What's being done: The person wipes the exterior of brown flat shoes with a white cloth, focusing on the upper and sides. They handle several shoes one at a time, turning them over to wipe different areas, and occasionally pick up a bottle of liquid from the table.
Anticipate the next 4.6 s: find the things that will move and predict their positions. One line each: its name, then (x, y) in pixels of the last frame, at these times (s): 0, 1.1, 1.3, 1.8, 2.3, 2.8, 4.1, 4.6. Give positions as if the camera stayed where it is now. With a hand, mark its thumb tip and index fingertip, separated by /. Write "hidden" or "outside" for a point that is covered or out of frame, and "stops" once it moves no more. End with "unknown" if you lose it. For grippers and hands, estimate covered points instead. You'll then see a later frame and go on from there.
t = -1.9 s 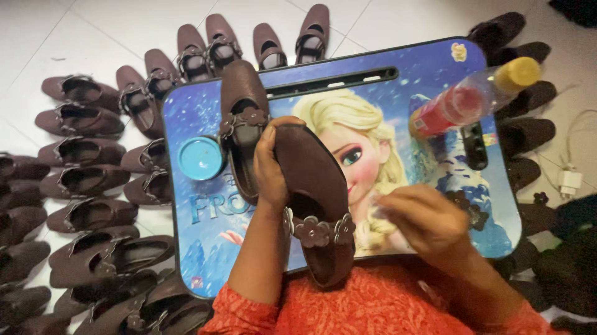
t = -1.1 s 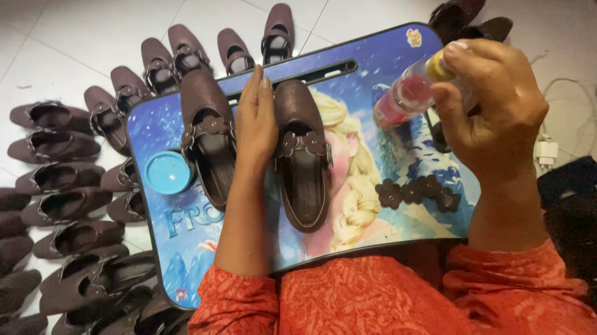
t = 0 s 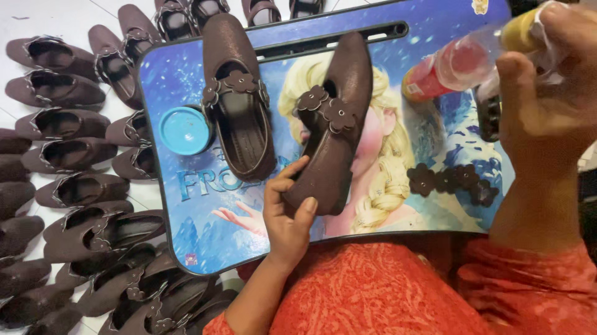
brown flat shoe with flower strap: (334, 126) (333, 132) (334, 133) (327, 135) (328, 136) (312, 126) (256, 93) (255, 99)
small white cloth: (546, 51) (355, 146) (343, 145) (358, 118) (371, 64) (370, 136) (267, 103) (358, 45)
plastic bottle with yellow cap and red label: (471, 63) (466, 42) stops
left hand: (318, 199)/(302, 186) (292, 190)/(297, 176) (293, 191)/(294, 185) (289, 190)/(288, 193) (289, 190)/(288, 194) (259, 177)/(293, 160) (190, 137)/(221, 122) (186, 143)/(219, 136)
right hand: (516, 66)/(543, 27) (359, 168)/(354, 154) (348, 158)/(342, 144) (370, 128)/(364, 115) (374, 73)/(371, 63) (378, 142)/(376, 133) (278, 124)/(269, 113) (363, 58)/(362, 46)

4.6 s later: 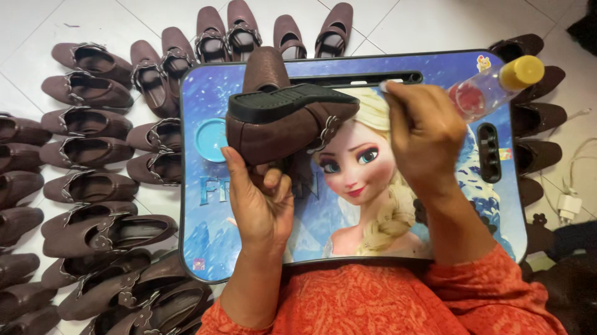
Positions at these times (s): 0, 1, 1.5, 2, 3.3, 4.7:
brown flat shoe with flower strap: (287, 121) (366, 75) (360, 86) stops
brown flat shoe with flower strap: (266, 70) (266, 70) (266, 70) (267, 122) (306, 200) (309, 236)
small white cloth: (386, 87) (551, 129) (523, 62) (521, 153) hidden (385, 171)
plastic bottle with yellow cap and red label: (490, 91) (490, 91) (474, 96) (496, 128) (454, 114) (454, 114)
left hand: (223, 152)/(252, 149) (372, 152)/(369, 137) (276, 186)/(267, 173) (271, 189)/(245, 164) (282, 165)/(267, 146) (324, 195)/(313, 148)
right hand: (389, 97)/(389, 87) (569, 123)/(582, 108) (535, 83)/(537, 69) (526, 124)/(526, 109) (535, 130)/(526, 107) (364, 177)/(368, 165)

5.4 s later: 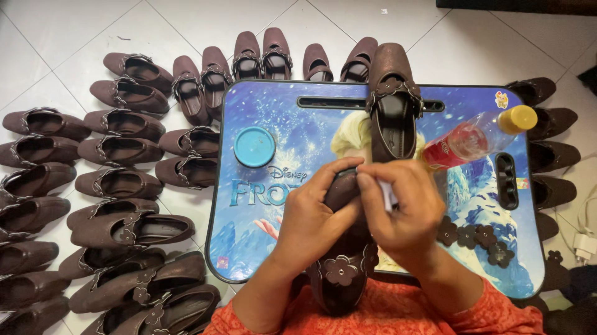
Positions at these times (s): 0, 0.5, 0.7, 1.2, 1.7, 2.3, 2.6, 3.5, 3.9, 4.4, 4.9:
brown flat shoe with flower strap: (342, 247) (343, 248) (347, 245) (334, 232) (331, 214) (330, 214) (330, 215) (316, 201) (317, 202) (320, 202) (322, 202)
small white cloth: (384, 191) (390, 201) (405, 171) (391, 199) (382, 210) (356, 214) (340, 217) (340, 206) (363, 209) (367, 208) (359, 205)
left hand: (359, 199)/(356, 159) (369, 208)/(361, 163) (369, 207)/(361, 166) (337, 171)/(341, 154) (311, 144)/(313, 134) (311, 210)/(317, 195) (310, 206)/(315, 195) (320, 205)/(328, 188) (298, 217)/(285, 194) (302, 216)/(290, 205) (300, 214)/(290, 193)
right hand: (365, 178)/(370, 171) (361, 177)/(370, 172) (374, 155)/(379, 148) (370, 187)/(374, 179) (371, 207)/(371, 199) (346, 221)/(351, 204) (339, 233)/(337, 224) (347, 223)/(341, 202) (346, 208)/(351, 199) (357, 204)/(356, 198) (357, 203)/(357, 195)

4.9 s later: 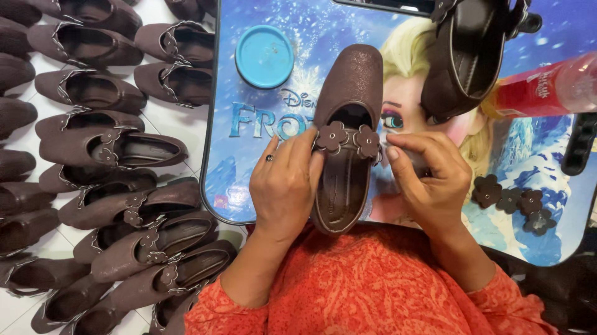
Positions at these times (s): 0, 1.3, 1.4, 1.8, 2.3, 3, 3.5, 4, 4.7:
brown flat shoe with flower strap: (348, 140) (353, 139) (349, 137) (356, 134) (363, 134) (375, 131) (372, 133) (372, 136) (352, 127)
small white cloth: (396, 149) (351, 134) (371, 138) (362, 156) (352, 177) (358, 196) (347, 167) (336, 216) (414, 175)
left hand: (320, 153)/(310, 126) (320, 191)/(298, 152) (341, 227)/(297, 160) (356, 224)/(306, 163) (347, 225)/(307, 168) (352, 232)/(339, 184) (352, 227)/(306, 168) (345, 215)/(301, 172) (342, 198)/(318, 141)
right hand: (394, 147)/(396, 137) (347, 149)/(353, 136) (383, 141)/(382, 138) (357, 170)/(347, 158) (378, 195)/(360, 191) (372, 201)/(369, 180) (363, 183)/(363, 173) (348, 217)/(340, 210) (431, 162)/(425, 154)

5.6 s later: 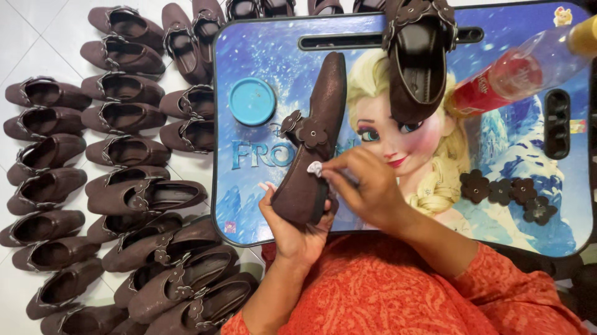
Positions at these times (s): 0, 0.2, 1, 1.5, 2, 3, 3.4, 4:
brown flat shoe with flower strap: (419, 51) (419, 51) (419, 51) (419, 51) (419, 51) (418, 35) outside (134, 50)
brown flat shoe with flower strap: (312, 141) (309, 141) (306, 141) (326, 52) (343, 51) (350, 34) outside (135, 81)
small white cloth: (316, 168) (316, 166) (335, 135) (364, 172) (400, 150) (388, 129) (400, 120) (404, 115)
left hand: (265, 187)/(307, 179) (265, 186)/(308, 177) (266, 187)/(313, 177) (310, 107)/(308, 78) (345, 102)/(315, 66) (390, 46)/(377, 57) outside/(398, 16) (55, 40)/(60, 70)
right hand: (328, 178)/(328, 170) (326, 180)/(328, 174) (343, 149)/(342, 142) (375, 182)/(376, 174) (414, 161)/(415, 154) (378, 148)/(389, 146) (390, 139)/(390, 134) (397, 130)/(400, 127)

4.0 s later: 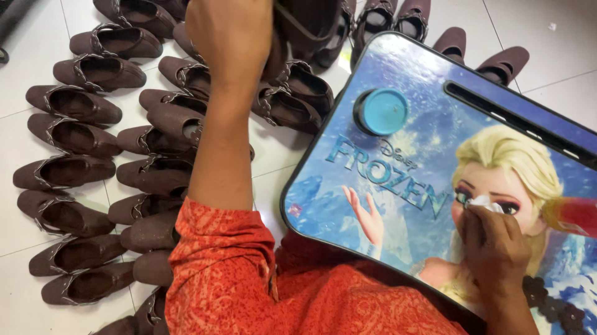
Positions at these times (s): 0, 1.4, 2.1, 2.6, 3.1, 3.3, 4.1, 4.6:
brown flat shoe with flower strap: (312, 23) (346, 30) (342, 48) (347, 42) stops
brown flat shoe with flower strap: (275, 42) (307, 14) (312, 29) (307, 47) stops
small white cloth: (483, 203) (486, 209) (486, 210) (492, 204) (497, 200) (494, 199) (491, 223) (476, 262)
brown flat shoe with flower strap: (182, 128) (182, 128) (182, 128) (182, 128) (182, 128) (182, 128) (388, 96) (499, 182)
brown flat shoe with flower strap: (163, 179) (163, 179) (163, 179) (163, 179) (188, 182) (190, 182) (334, 80) (479, 143)
left hand: outside/(235, 0) (333, 29)/(321, 32) (339, 42)/(315, 44) (195, 108)/(186, 114) (233, 166)/(220, 190) (234, 144)/(228, 170) (343, 167)/(323, 168) (460, 196)/(441, 185)
right hand: (468, 212)/(474, 211) (470, 221)/(479, 216) (470, 223)/(479, 219) (482, 219)/(486, 216) (494, 221)/(490, 217) (489, 220)/(489, 217) (464, 233)/(476, 224) (475, 286)/(485, 278)

